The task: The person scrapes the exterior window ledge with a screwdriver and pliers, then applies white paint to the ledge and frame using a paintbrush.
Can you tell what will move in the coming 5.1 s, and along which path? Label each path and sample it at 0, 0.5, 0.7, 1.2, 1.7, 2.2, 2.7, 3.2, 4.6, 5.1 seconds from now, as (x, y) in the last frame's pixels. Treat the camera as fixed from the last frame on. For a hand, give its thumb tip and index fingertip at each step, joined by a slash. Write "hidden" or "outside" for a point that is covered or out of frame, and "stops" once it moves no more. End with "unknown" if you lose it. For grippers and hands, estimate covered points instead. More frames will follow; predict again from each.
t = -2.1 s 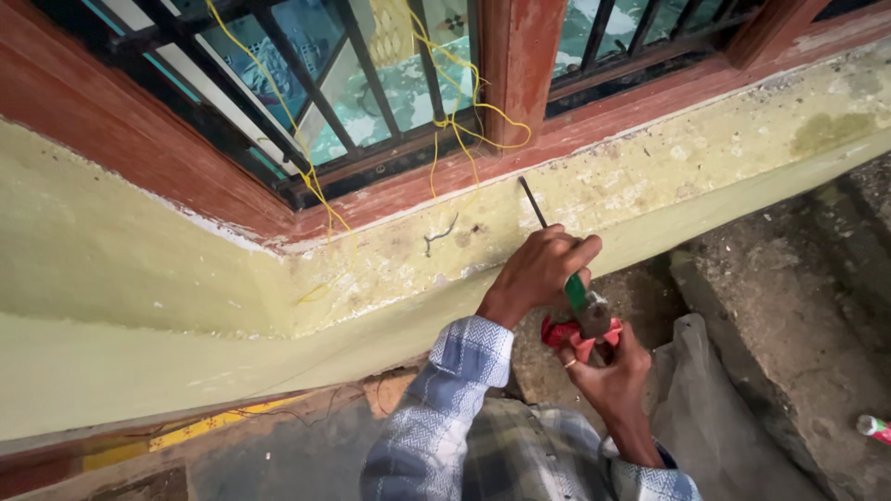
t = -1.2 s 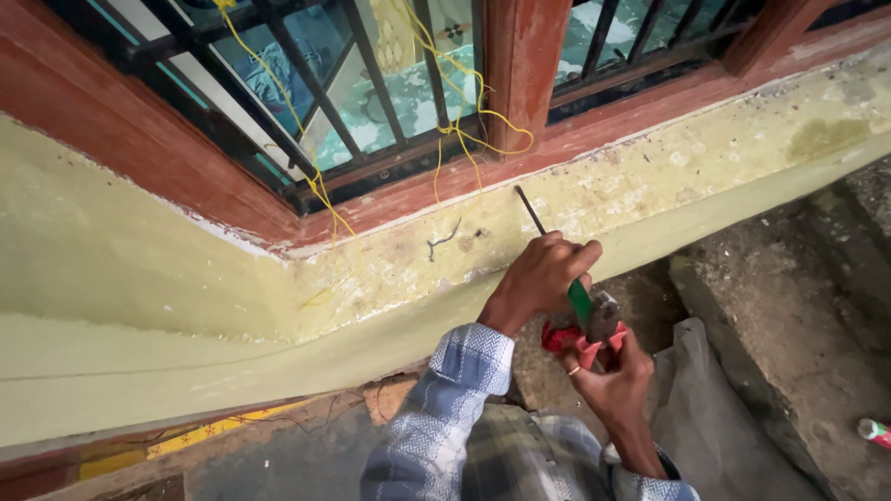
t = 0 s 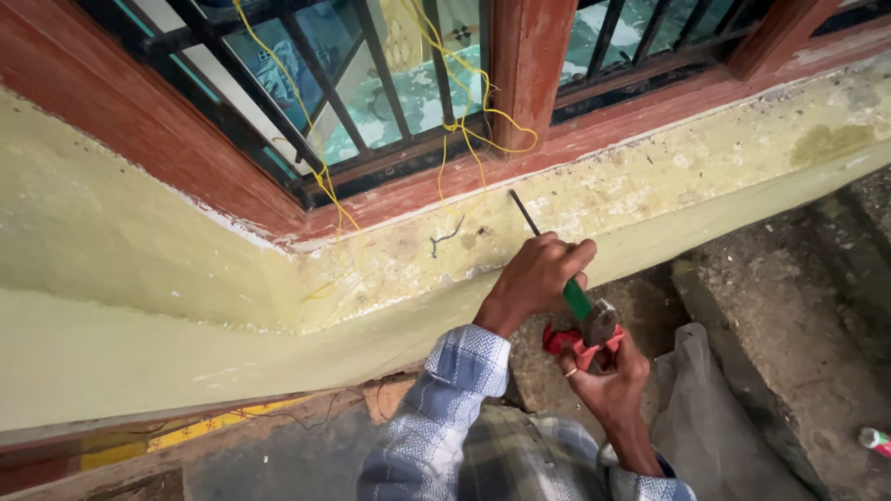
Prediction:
green-handled screwdriver: (574, 294) (560, 291) (562, 286) (556, 286) (552, 288) (553, 291) (551, 283) (550, 291) (550, 291) (540, 296)
red-handled pliers: (597, 338) (594, 340) (578, 334) (575, 332) (581, 341) (587, 335) (573, 330) (573, 333) (575, 336) (565, 338)
left hand: (577, 274)/(579, 262) (568, 273)/(570, 261) (570, 269)/(571, 259) (566, 270)/(567, 260) (559, 271)/(560, 260) (563, 272)/(567, 261) (563, 266)/(566, 253) (559, 271)/(565, 258) (558, 272)/(563, 255) (546, 276)/(549, 263)
right hand: (567, 347)/(593, 334) (562, 345)/(588, 341) (554, 346)/(582, 333) (549, 350)/(575, 333) (549, 346)/(575, 338) (555, 340)/(580, 340) (545, 344)/(572, 321) (547, 345)/(570, 332) (547, 345)/(569, 332) (539, 347)/(558, 335)

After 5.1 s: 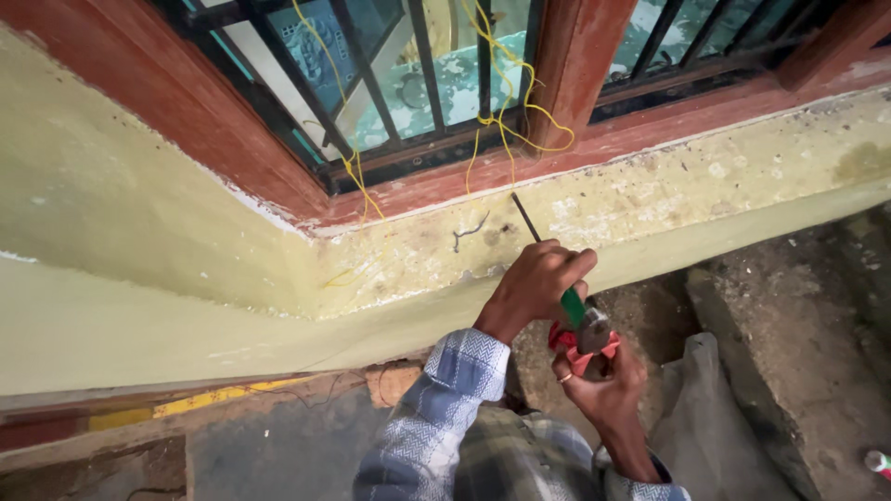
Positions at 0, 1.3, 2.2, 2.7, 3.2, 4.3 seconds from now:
green-handled screwdriver: (571, 301) (566, 305) (567, 305) (559, 311) (557, 304) (547, 312)
red-handled pliers: (592, 345) (594, 344) (593, 348) (602, 363) (583, 343) (589, 353)
left hand: (580, 281)/(585, 268) (575, 285)/(579, 274) (577, 285)/(580, 275) (566, 288)/(573, 274) (565, 285)/(567, 274) (552, 292)/(560, 278)

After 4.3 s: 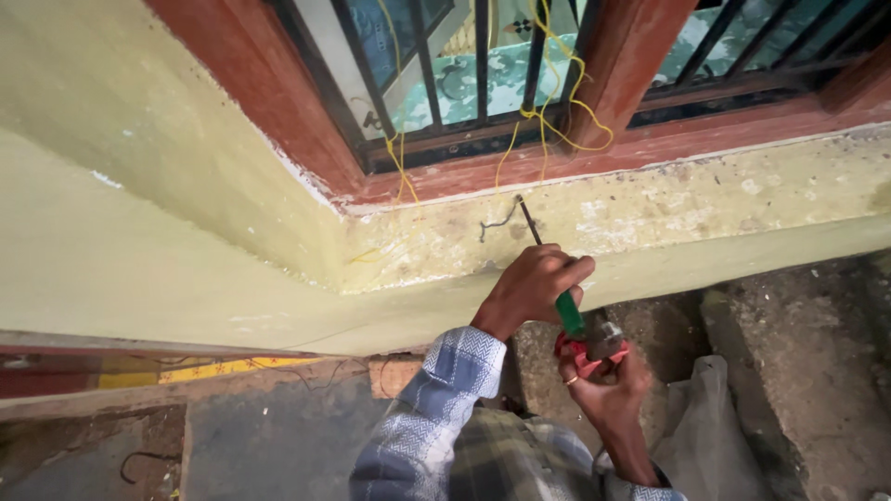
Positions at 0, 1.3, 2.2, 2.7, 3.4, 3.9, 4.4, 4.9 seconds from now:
green-handled screwdriver: (565, 306) (560, 300) (549, 300) (537, 304) (534, 301) (519, 301) (516, 304) (506, 315)
red-handled pliers: (603, 351) (587, 343) (582, 343) (583, 361) (560, 347) (569, 362) (543, 356) (544, 367)
left hand: (571, 288)/(581, 274) (569, 283)/(568, 272) (555, 281)/(555, 272) (543, 286)/(545, 275) (540, 285)/(536, 277) (528, 284)/(527, 273) (524, 288)/(528, 275) (515, 296)/(524, 283)
right hand: (567, 356)/(592, 346) (556, 348)/(580, 339) (550, 349)/(573, 343) (542, 351)/(568, 344) (533, 352)/(559, 337) (533, 348)/(556, 333) (521, 362)/(550, 348) (518, 377)/(544, 361)

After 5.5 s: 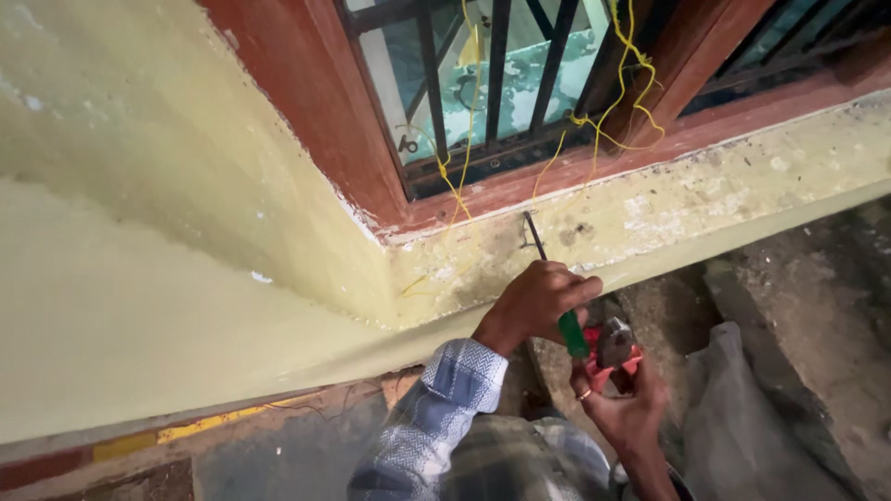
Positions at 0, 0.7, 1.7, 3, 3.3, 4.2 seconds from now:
green-handled screwdriver: (569, 326) (556, 312) (572, 324) (514, 354) (515, 348) (528, 344)
red-handled pliers: (613, 356) (576, 358) (597, 364) (572, 426) (555, 397) (559, 384)
left hand: (579, 312)/(588, 294) (571, 302)/(580, 287) (582, 306)/(592, 292) (517, 332)/(526, 313) (518, 328)/(524, 309) (534, 327)/(540, 307)
right hand: (580, 363)/(607, 357) (554, 369)/(583, 355) (560, 374)/(588, 366) (534, 413)/(559, 397) (537, 404)/(561, 379) (542, 396)/(563, 373)

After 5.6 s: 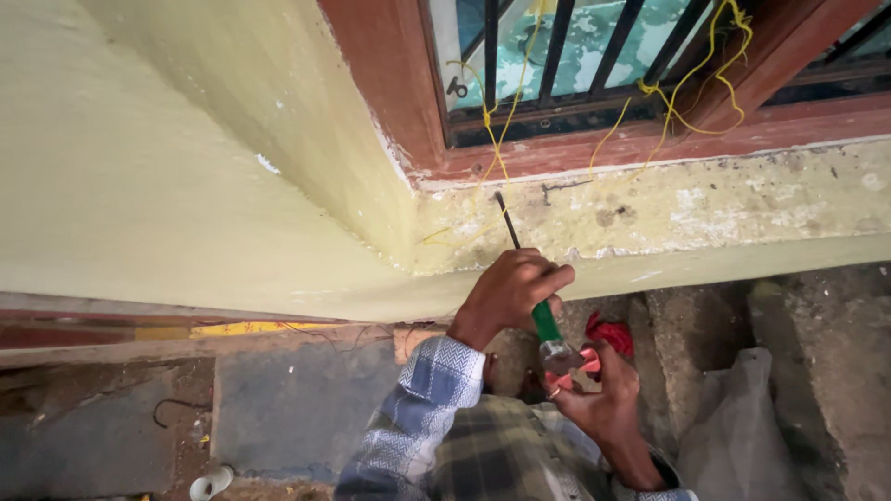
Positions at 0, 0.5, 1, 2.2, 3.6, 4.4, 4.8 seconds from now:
green-handled screwdriver: (543, 316) (545, 315) (545, 313) (611, 266) (629, 208) (620, 203) (618, 195)
red-handled pliers: (567, 366) (600, 403) (578, 373) (650, 347) (692, 257) (678, 255) (686, 244)
left hand: (553, 300)/(565, 279) (553, 294)/(564, 276) (554, 292)/(565, 272) (619, 251)/(612, 226) (623, 207)/(610, 177) (616, 196)/(602, 173) (614, 191)/(597, 171)
right hand: (550, 372)/(582, 351) (560, 377)/(602, 363) (563, 378)/(591, 354) (626, 330)/(655, 318) (644, 281)/(652, 278) (638, 274)/(644, 269) (643, 267)/(648, 262)

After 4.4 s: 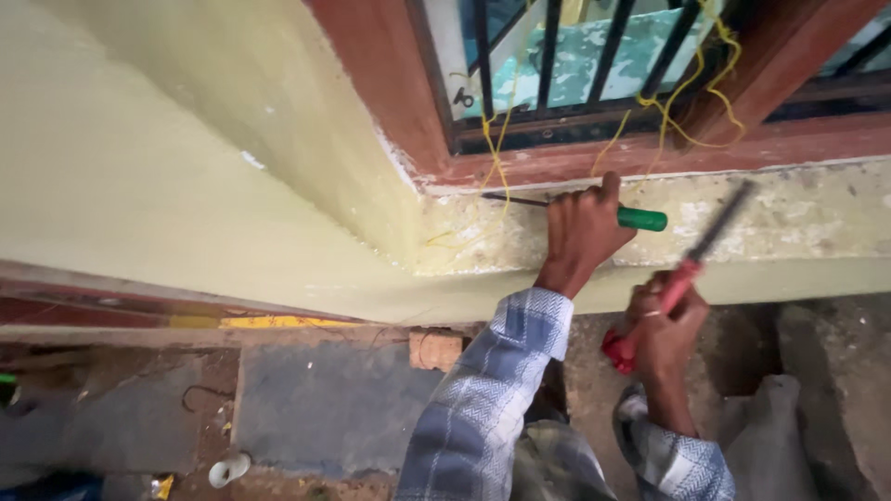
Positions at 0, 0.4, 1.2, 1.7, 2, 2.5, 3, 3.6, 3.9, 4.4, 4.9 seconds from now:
green-handled screwdriver: (629, 217) (627, 209) (626, 201) (623, 199) (622, 200) (593, 210) (615, 218) (620, 209) (619, 207) (618, 212) (611, 214)
red-handled pliers: (686, 271) (696, 260) (709, 259) (692, 255) (671, 249) (678, 260) (685, 265) (716, 262) (712, 264) (655, 277) (674, 269)
left hand: (626, 210)/(610, 187) (624, 205)/(606, 184) (623, 207)/(605, 175) (621, 203)/(602, 177) (616, 202)/(599, 177) (584, 206)/(575, 183) (612, 217)/(599, 186) (618, 213)/(602, 171) (612, 197)/(600, 172) (612, 203)/(598, 172) (608, 200)/(595, 180)
right hand: (645, 290)/(650, 285) (650, 283)/(657, 277) (661, 273)/(663, 271) (647, 273)/(651, 272) (631, 273)/(632, 273) (640, 284)/(644, 289) (645, 297)/(652, 289) (664, 289)/(670, 283) (663, 289)/(671, 283) (615, 292)/(624, 286) (624, 284)/(630, 284)

